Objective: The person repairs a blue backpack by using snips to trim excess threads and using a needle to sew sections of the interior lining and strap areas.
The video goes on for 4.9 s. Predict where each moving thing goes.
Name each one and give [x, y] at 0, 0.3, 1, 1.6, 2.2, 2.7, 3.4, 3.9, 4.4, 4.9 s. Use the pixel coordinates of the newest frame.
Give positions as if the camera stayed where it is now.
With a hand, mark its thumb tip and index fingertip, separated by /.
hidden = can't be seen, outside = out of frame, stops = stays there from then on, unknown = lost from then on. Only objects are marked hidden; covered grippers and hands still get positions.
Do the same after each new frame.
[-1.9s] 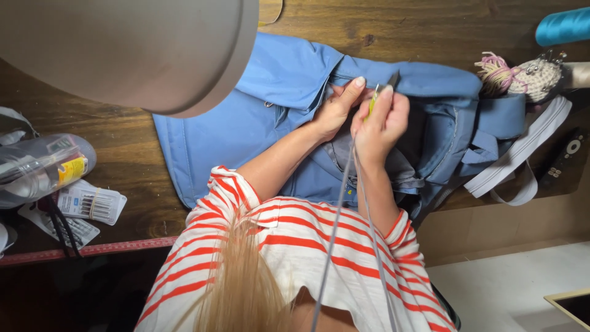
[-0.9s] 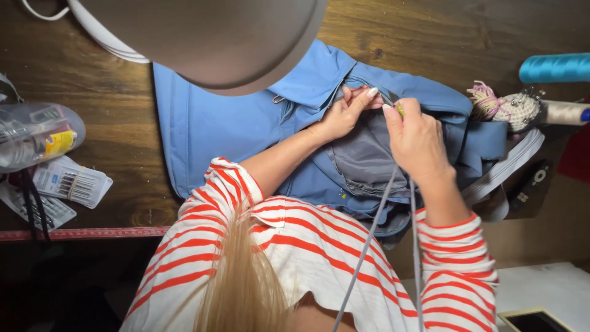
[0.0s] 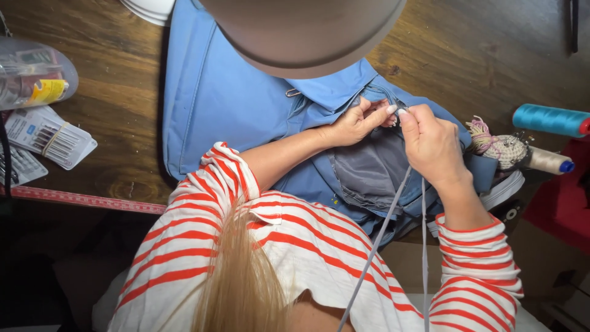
yellow-green thread snips: [403, 113] [403, 111] [406, 105] [405, 101] [405, 102] [414, 95] [420, 99] [408, 101] [427, 96] [414, 108]
left hand: [393, 109]/[395, 112] [395, 109]/[397, 112] [396, 108]/[397, 112] [397, 108]/[397, 113] [398, 110]/[398, 114] [396, 109]/[397, 115] [398, 115]/[377, 110] [384, 103]/[377, 118] [386, 111]/[378, 127] [385, 107]/[374, 122]
right hand: [406, 114]/[408, 120] [408, 109]/[406, 120] [411, 102]/[403, 125] [411, 97]/[403, 123] [411, 100]/[405, 126] [416, 96]/[413, 109] [402, 97]/[403, 97] [394, 95]/[401, 97] [410, 97]/[417, 88] [400, 111]/[404, 117]

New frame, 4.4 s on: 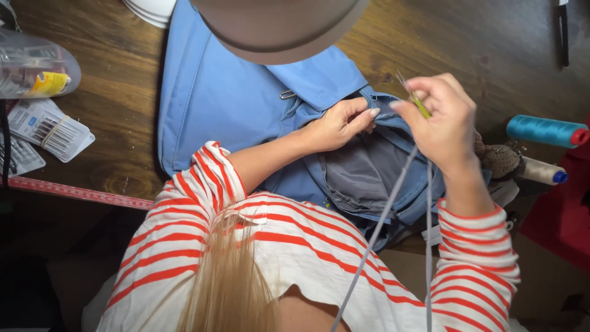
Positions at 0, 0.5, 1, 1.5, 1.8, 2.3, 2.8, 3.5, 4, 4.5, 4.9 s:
blue backpack: [295, 124] [296, 125] [295, 125] [297, 124] [296, 124] [296, 123] [295, 127] [299, 140] [297, 130] [303, 127] [305, 127]
yellow-green thread snips: [415, 99] [403, 111] [393, 109] [393, 114] [389, 110] [384, 105] [386, 96] [390, 106] [394, 105] [415, 96] [380, 108]
left hand: [375, 113]/[368, 129] [375, 110]/[365, 124] [376, 112]/[369, 126] [375, 111]/[369, 125] [378, 111]/[368, 125] [378, 112]/[369, 126] [369, 119]/[362, 131] [356, 95]/[349, 92] [367, 96]/[350, 104] [357, 123]/[349, 128] [370, 135]/[366, 136]
right hand: [398, 99]/[405, 91] [389, 113]/[393, 120] [384, 103]/[386, 116] [386, 94]/[385, 119] [384, 97]/[383, 118] [380, 97]/[381, 119] [366, 95]/[372, 90] [369, 100]/[377, 108] [373, 103]/[377, 105] [394, 94]/[404, 85] [361, 111]/[366, 107]

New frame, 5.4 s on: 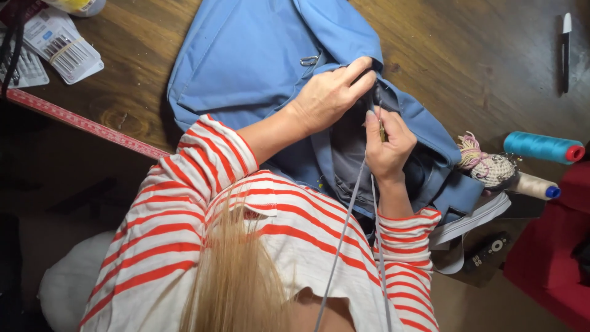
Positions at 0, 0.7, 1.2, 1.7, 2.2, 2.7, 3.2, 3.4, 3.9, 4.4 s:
yellow-green thread snips: [381, 127] [362, 142] [355, 133] [368, 138] [380, 98] [377, 85] [386, 100] [377, 106] [375, 107] [371, 105]
left hand: [360, 86]/[370, 75] [362, 95]/[342, 95] [369, 103]/[336, 96] [356, 91]/[347, 91] [356, 88]/[338, 94] [357, 90]/[352, 81] [362, 87]/[361, 89] stops
right hand: [373, 112]/[368, 121] [357, 129]/[355, 116] [347, 127]/[356, 125] [357, 127]/[362, 120] [364, 93]/[374, 82] [373, 82]/[377, 84] [379, 95]/[382, 95] [384, 103]/[374, 116] [383, 94]/[365, 113] [377, 94]/[360, 112]

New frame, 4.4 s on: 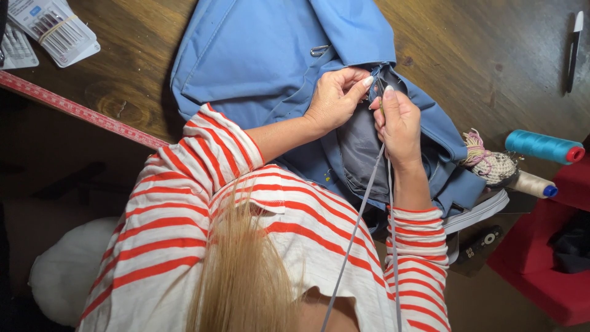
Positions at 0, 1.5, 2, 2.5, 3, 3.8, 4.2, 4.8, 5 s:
blue backpack: [315, 95] [315, 93] [325, 95] [337, 112] [344, 107] [382, 139] [381, 129] [395, 109] [399, 98]
yellow-green thread snips: [383, 100] [414, 73] [441, 138] [401, 142] [429, 225] [573, 170] [497, 29] [368, 87] [363, 101]
left hand: [369, 80]/[374, 80] [367, 85]/[372, 88] [373, 156]/[375, 155] [407, 105]/[420, 94] [382, 59]/[397, 15] [352, 102]/[328, 77] [335, 194]/[319, 179] [318, 35]/[327, 24] [351, 45]/[333, 24]
right hand: [390, 89]/[370, 106] [403, 59]/[402, 63] [432, 125]/[425, 126] [390, 135]/[397, 134] [422, 207]/[430, 225] [545, 138]/[578, 139] [517, 15]/[514, 31] [338, 84]/[356, 90] [336, 95]/[350, 103]

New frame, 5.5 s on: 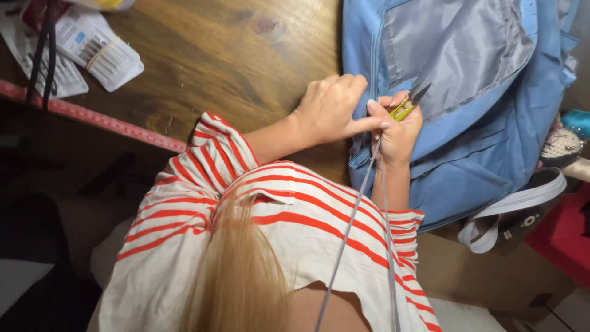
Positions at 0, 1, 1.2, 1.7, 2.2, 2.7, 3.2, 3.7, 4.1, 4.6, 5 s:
blue backpack: [452, 106] [446, 122] [445, 119] [448, 122] [448, 123] [449, 117] [447, 116] [447, 115] [445, 118] [446, 122] [449, 122]
yellow-green thread snips: [406, 105] [371, 135] [372, 130] [374, 125] [374, 123] [381, 130] [392, 105] [393, 100] [378, 129] [372, 118] [377, 122]
left hand: [386, 115]/[356, 96] [365, 109]/[357, 105] [365, 109]/[356, 106] [369, 108]/[360, 106] [368, 107]/[361, 109] [367, 108]/[357, 106] [353, 115]/[344, 112] [361, 98]/[358, 93] [364, 99]/[356, 95] [367, 102]/[360, 101] [373, 103]/[364, 104]
right hand: [373, 101]/[392, 107] [383, 120]/[355, 136] [384, 115]/[356, 132] [385, 107]/[361, 127] [383, 103]/[362, 126] [393, 114]/[368, 136] [379, 91]/[379, 97] [380, 90]/[377, 93] [392, 114]/[360, 123] [383, 103]/[357, 122] [388, 103]/[365, 126]

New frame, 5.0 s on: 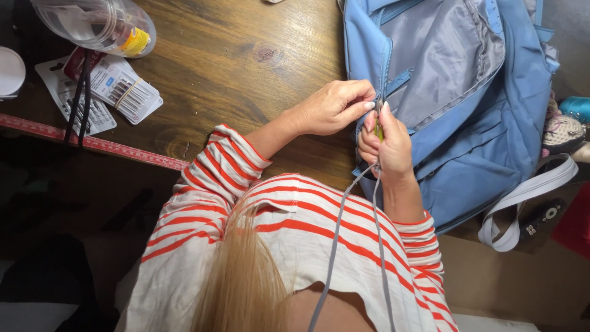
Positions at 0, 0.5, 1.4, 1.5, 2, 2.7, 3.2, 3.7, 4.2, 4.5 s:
yellow-green thread snips: [379, 123] [378, 126] [378, 122] [378, 121] [386, 102] [406, 99] [382, 125] [384, 127] [385, 120] [383, 108]
right hand: [387, 103]/[368, 128] [385, 108]/[368, 131] [385, 107]/[368, 129] [385, 107]/[368, 129] [377, 92]/[377, 93] [389, 89]/[382, 98] [394, 108]/[366, 125] [394, 110]/[368, 130] [396, 101]/[369, 122] [391, 99]/[371, 121]

